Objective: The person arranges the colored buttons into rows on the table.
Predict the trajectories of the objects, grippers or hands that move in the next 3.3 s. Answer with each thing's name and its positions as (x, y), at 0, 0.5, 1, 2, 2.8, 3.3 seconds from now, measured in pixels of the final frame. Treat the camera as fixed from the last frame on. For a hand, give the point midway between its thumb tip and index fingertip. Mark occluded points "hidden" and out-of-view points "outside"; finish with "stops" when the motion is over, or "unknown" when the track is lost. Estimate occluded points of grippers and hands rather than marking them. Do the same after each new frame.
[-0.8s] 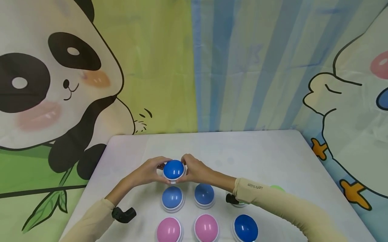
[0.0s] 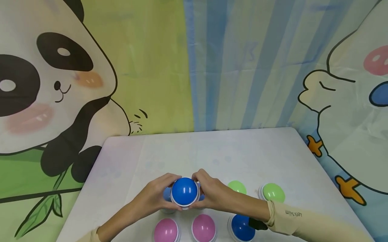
dark blue dome button with white base: (185, 192) (192, 204) (197, 207) (243, 197) (256, 197) (260, 219)
left hand: (181, 196) (189, 207) (194, 210) (240, 199) (253, 199) (257, 221)
right hand: (188, 196) (193, 208) (198, 211) (243, 201) (256, 202) (261, 224)

